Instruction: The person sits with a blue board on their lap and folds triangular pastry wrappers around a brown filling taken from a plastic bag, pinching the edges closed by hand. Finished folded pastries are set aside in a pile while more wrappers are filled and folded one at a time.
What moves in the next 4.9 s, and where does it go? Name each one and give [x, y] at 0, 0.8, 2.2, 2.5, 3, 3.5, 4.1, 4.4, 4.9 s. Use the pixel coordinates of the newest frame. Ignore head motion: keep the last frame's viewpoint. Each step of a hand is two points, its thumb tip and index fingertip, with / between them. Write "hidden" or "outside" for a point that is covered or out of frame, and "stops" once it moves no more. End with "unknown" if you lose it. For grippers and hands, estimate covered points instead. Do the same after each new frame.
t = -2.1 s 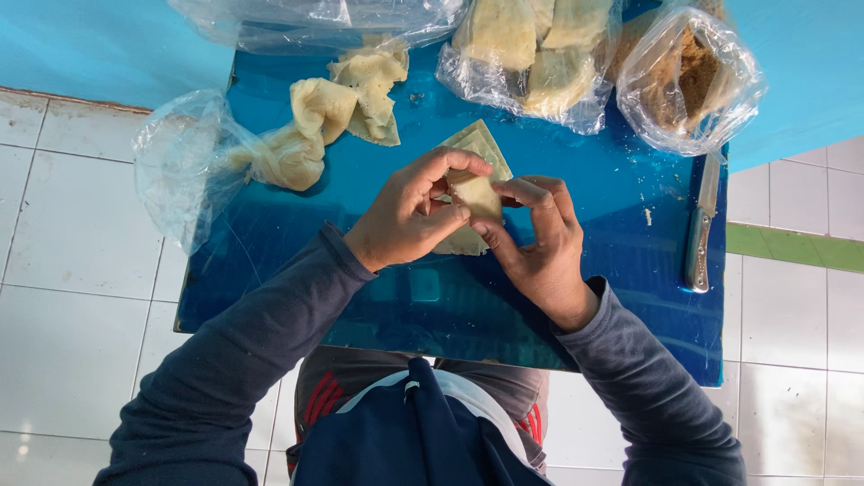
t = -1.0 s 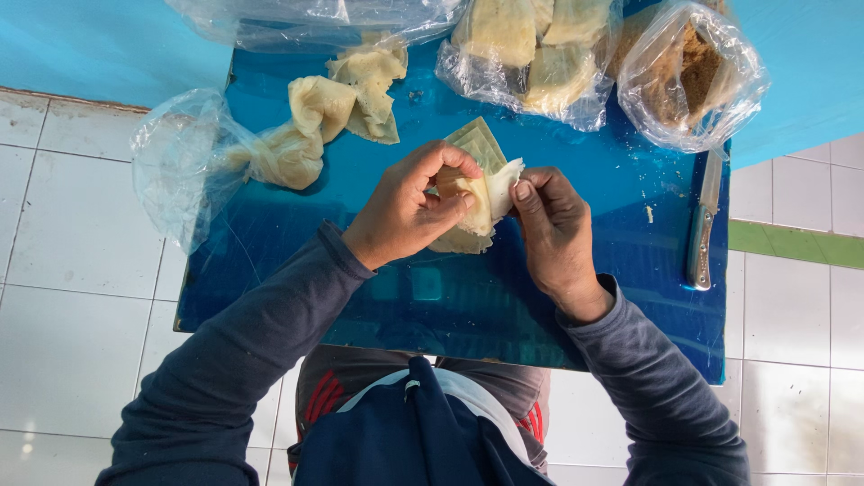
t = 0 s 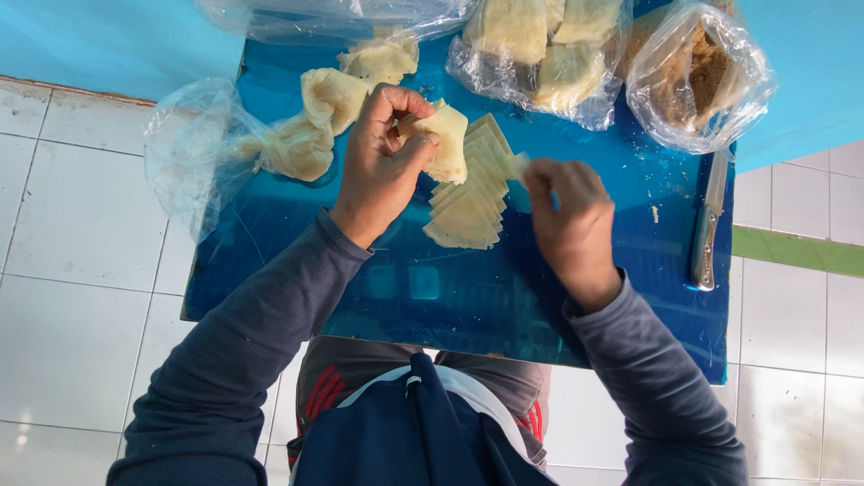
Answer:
stack of pale pastry wrappers: [443, 139] [443, 141] [476, 196] [477, 197] [476, 182] [445, 145] stops
thin square pastry wrapper: [520, 167] [463, 229] [463, 239] [463, 239] [463, 239] [463, 239] hidden hidden hidden
thin square pastry wrapper: hidden hidden hidden hidden [532, 171] [549, 156] [462, 238] [463, 242] [461, 247]
left hand: [432, 140]/[423, 115] [434, 140]/[427, 117] [481, 197]/[492, 192] [491, 203]/[482, 184] [475, 178]/[464, 169] [445, 139]/[437, 130] stops
right hand: [531, 177]/[534, 168] [458, 261]/[450, 235] [494, 211]/[506, 182] [497, 211]/[507, 178] [542, 179]/[535, 172] [558, 168]/[558, 159] [466, 271]/[456, 241] [458, 280]/[446, 253] [446, 283]/[440, 263]

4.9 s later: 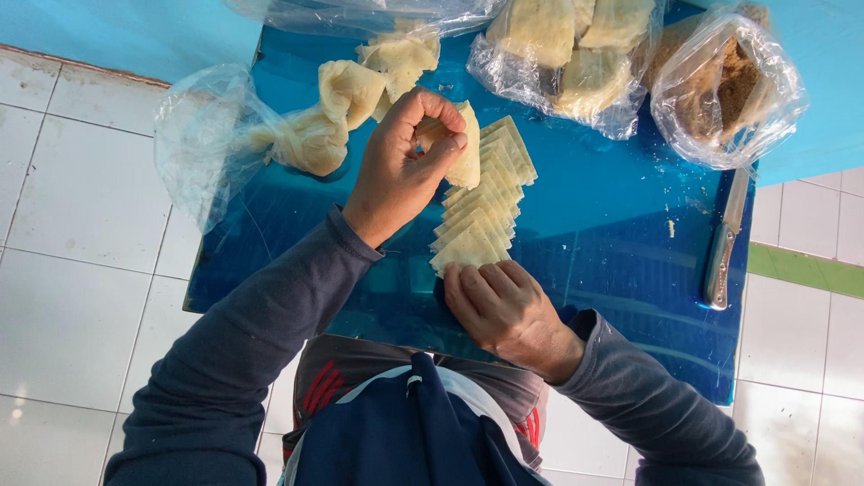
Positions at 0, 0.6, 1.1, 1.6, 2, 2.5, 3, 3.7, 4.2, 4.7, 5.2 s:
stack of pale pastry wrappers: [460, 144] [490, 175] [496, 198] [499, 204] [497, 205] [494, 204] [491, 201] [468, 150] [469, 152] [469, 155] [494, 200]
thin square pastry wrapper: hidden hidden hidden hidden hidden hidden [525, 195] [485, 234] [467, 263] [460, 268] [463, 275]
left hand: [464, 138]/[455, 128] [478, 181]/[489, 162] [501, 213]/[511, 180] [509, 223]/[519, 185] [507, 214]/[511, 184] [508, 218]/[512, 183] [504, 209]/[509, 175] [471, 145]/[468, 118] [475, 150]/[471, 124] [480, 154]/[474, 127] [511, 226]/[511, 178]
right hand: [454, 287]/[449, 267] [504, 237]/[523, 212] [495, 233]/[522, 200] [534, 211]/[528, 204] [525, 227]/[522, 206] [524, 225]/[518, 211] [529, 216]/[530, 197] [505, 256]/[501, 233] [463, 296]/[457, 272] [449, 303]/[450, 272] [502, 237]/[519, 216]

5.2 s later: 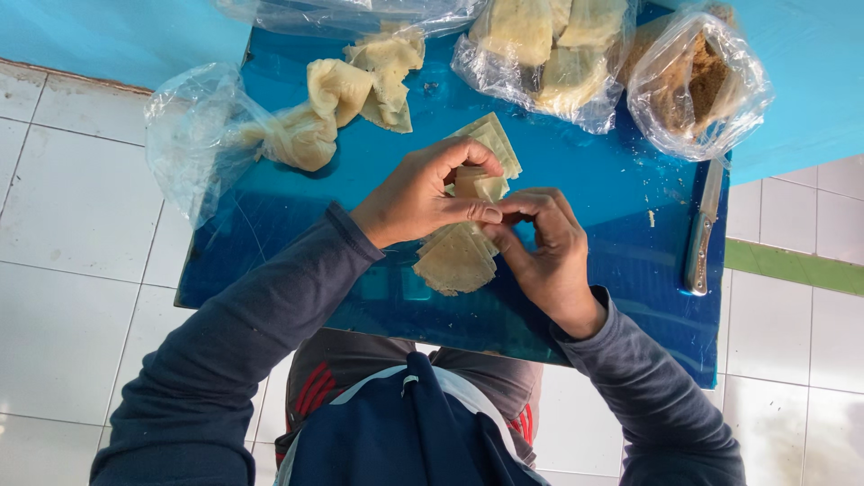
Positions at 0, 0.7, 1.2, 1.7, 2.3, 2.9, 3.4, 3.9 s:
stack of pale pastry wrappers: [481, 192] [474, 182] [446, 136] [449, 138] [450, 141] [488, 181] stops
thin square pastry wrapper: hidden [529, 201] [468, 240] [453, 262] [451, 271] stops
left hand: [497, 216]/[496, 171] [489, 194]/[486, 167] [454, 127]/[446, 102] [459, 130]/[453, 106] [461, 131]/[456, 106] [492, 194]/[506, 155] [496, 209]/[509, 160] [499, 215]/[505, 169]
right hand: [489, 228]/[505, 207] [534, 199]/[537, 193] [478, 257]/[477, 237] [446, 296]/[447, 270] [471, 272]/[472, 247] [485, 227]/[509, 191] [504, 216]/[514, 195] [519, 206]/[513, 199]

